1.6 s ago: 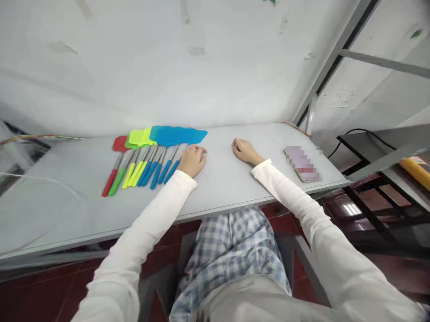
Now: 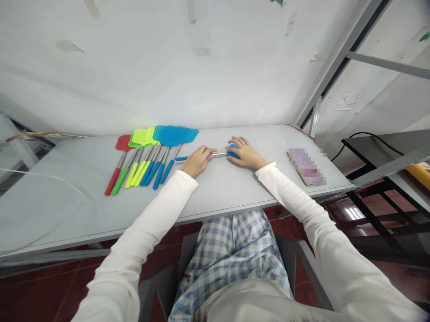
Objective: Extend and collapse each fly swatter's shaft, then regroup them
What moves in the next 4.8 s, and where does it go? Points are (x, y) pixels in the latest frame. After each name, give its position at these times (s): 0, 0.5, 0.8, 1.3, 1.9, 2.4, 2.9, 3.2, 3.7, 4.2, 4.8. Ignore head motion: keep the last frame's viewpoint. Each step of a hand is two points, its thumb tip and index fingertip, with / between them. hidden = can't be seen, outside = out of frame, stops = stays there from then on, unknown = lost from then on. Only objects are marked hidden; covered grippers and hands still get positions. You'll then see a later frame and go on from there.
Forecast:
blue telescopic fly swatter: (215, 156) (217, 152) (219, 151) (220, 149) (220, 146) (224, 137) (227, 142) (231, 141) (226, 132) (225, 134) (228, 138)
left hand: (213, 156)/(217, 152) (215, 154)/(218, 152) (219, 153)/(218, 152) (222, 151)/(220, 149) (220, 146)/(219, 151) (208, 142)/(208, 145) (209, 144)/(209, 143) (217, 147)/(213, 147) (180, 142)/(177, 145) (182, 143)/(176, 144) (199, 148)/(191, 150)
right hand: (229, 158)/(227, 153) (229, 152)/(227, 150) (229, 152)/(228, 151) (227, 149)/(226, 149) (229, 146)/(226, 146) (246, 134)/(244, 132) (227, 144)/(229, 145) (233, 142)/(233, 143) (260, 127)/(259, 132) (259, 131)/(258, 132) (255, 134)/(250, 138)

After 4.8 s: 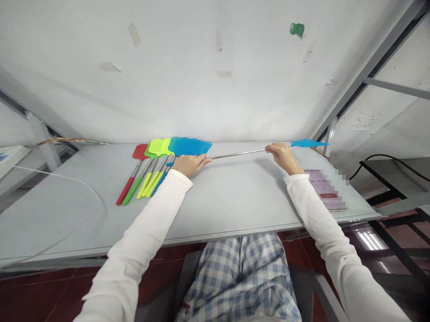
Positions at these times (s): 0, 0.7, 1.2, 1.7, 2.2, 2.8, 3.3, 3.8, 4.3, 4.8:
blue telescopic fly swatter: (242, 153) (236, 163) (228, 162) (229, 169) (226, 166) (229, 165) (230, 161) (234, 155) (236, 162) (231, 146)
left hand: (212, 161)/(203, 162) (228, 167)/(218, 167) (217, 164)/(207, 164) (231, 173)/(221, 171) (227, 168)/(220, 168) (229, 168)/(224, 167) (228, 162)/(224, 164) (214, 159)/(210, 161) (224, 164)/(218, 167) (176, 151)/(173, 154)
right hand: (269, 150)/(263, 153) (240, 165)/(241, 164) (249, 164)/(252, 168) (236, 171)/(238, 172) (240, 166)/(238, 161) (239, 167)/(235, 164) (241, 161)/(237, 159) (257, 150)/(250, 150) (241, 163)/(243, 163) (276, 144)/(276, 148)

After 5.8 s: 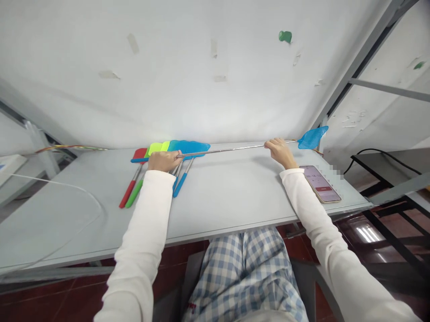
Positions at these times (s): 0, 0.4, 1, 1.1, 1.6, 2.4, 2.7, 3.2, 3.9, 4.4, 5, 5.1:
blue telescopic fly swatter: (231, 149) (237, 149) (241, 157) (240, 157) (210, 155) (226, 165) (225, 164) (219, 160) (234, 155) (237, 157) (225, 138) (232, 141)
left hand: (180, 155)/(176, 161) (188, 153)/(184, 159) (218, 159)/(210, 163) (217, 159)/(211, 162) (184, 152)/(178, 159) (219, 164)/(214, 167) (221, 163)/(217, 165) (216, 161)/(212, 162) (209, 161)/(203, 163) (213, 163)/(205, 165) (201, 149)/(199, 157) (210, 154)/(211, 161)
right hand: (269, 146)/(264, 150) (270, 146)/(267, 150) (240, 157)/(240, 160) (238, 159)/(239, 160) (244, 156)/(245, 156) (235, 165)/(234, 166) (233, 166)/(235, 161) (249, 150)/(245, 150) (260, 147)/(260, 147) (258, 148)/(260, 149) (271, 134)/(258, 144) (256, 143)/(245, 151)

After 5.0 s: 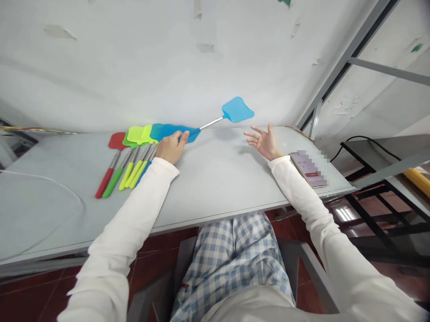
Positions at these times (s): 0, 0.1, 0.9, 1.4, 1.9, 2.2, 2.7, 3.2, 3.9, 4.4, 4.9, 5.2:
blue telescopic fly swatter: (214, 122) (221, 124) (250, 137) (268, 147) (270, 148) (262, 153) (266, 153) (270, 151) stops
blue telescopic fly swatter: (173, 153) (173, 153) (173, 153) (182, 151) (205, 145) (210, 154) (203, 150) (211, 154) (209, 154) (211, 154) (212, 149) (211, 141)
left hand: (187, 133)/(186, 143) (197, 139)/(198, 147) (173, 143)/(165, 138) (186, 151)/(180, 146) (204, 149)/(202, 145) (214, 155)/(215, 151) (208, 151)/(209, 146) (214, 155)/(216, 151) (214, 155)/(213, 151) (215, 157)/(217, 152) (212, 152)/(213, 149) (196, 147)/(197, 143)
right hand: (263, 118)/(249, 129) (247, 128)/(236, 136) (255, 145)/(254, 141) (269, 151)/(271, 149) (267, 145)/(271, 140) (234, 160)/(224, 148) (263, 161)/(265, 157) (226, 167)/(219, 157) (221, 151)/(220, 151) (223, 151)/(222, 153) (224, 147)/(223, 149) (240, 136)/(238, 138)

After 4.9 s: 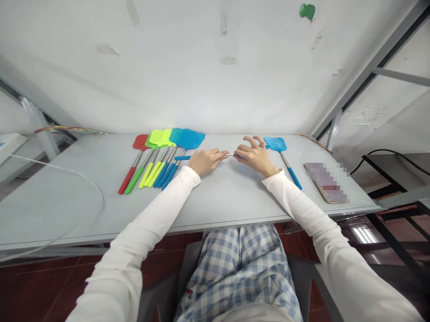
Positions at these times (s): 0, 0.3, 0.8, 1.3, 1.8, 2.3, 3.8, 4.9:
blue telescopic fly swatter: (227, 155) (226, 146) (240, 154) (236, 161) (234, 147) (226, 140) (232, 150) (228, 147)
left hand: (227, 158)/(227, 154) (212, 152)/(213, 148) (225, 158)/(224, 154) (228, 163)/(221, 163) (208, 148)/(202, 152) (174, 136)/(167, 149) (205, 150)/(199, 154) (193, 152)/(189, 154)
right hand: (238, 154)/(237, 155) (255, 143)/(253, 145) (244, 154)/(238, 153) (233, 164)/(237, 161) (250, 148)/(253, 149) (275, 140)/(282, 145) (259, 149)/(256, 154) (269, 143)/(265, 147)

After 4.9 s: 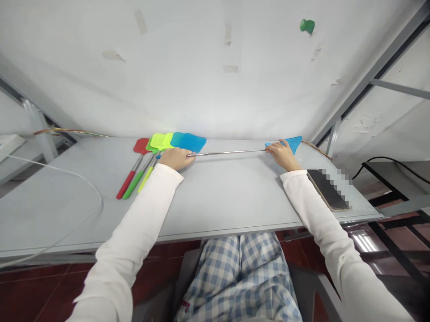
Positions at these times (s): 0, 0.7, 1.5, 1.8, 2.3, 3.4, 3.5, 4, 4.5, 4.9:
blue telescopic fly swatter: (228, 152) (231, 156) (216, 154) (217, 157) (219, 155) (225, 161) (228, 163) (231, 155) (231, 149) (243, 160)
left hand: (193, 156)/(189, 159) (208, 156)/(202, 159) (199, 153)/(193, 157) (204, 155)/(198, 158) (209, 156)/(203, 158) (219, 161)/(214, 162) (222, 163)/(216, 164) (216, 158)/(210, 160) (203, 150)/(198, 153) (222, 159)/(215, 162)
right hand: (270, 149)/(265, 153) (253, 156)/(247, 161) (259, 148)/(262, 141) (254, 151)/(252, 151) (252, 151)/(256, 142) (238, 163)/(232, 155) (237, 164)/(231, 162) (249, 155)/(245, 155) (256, 146)/(256, 148) (237, 163)/(242, 161)

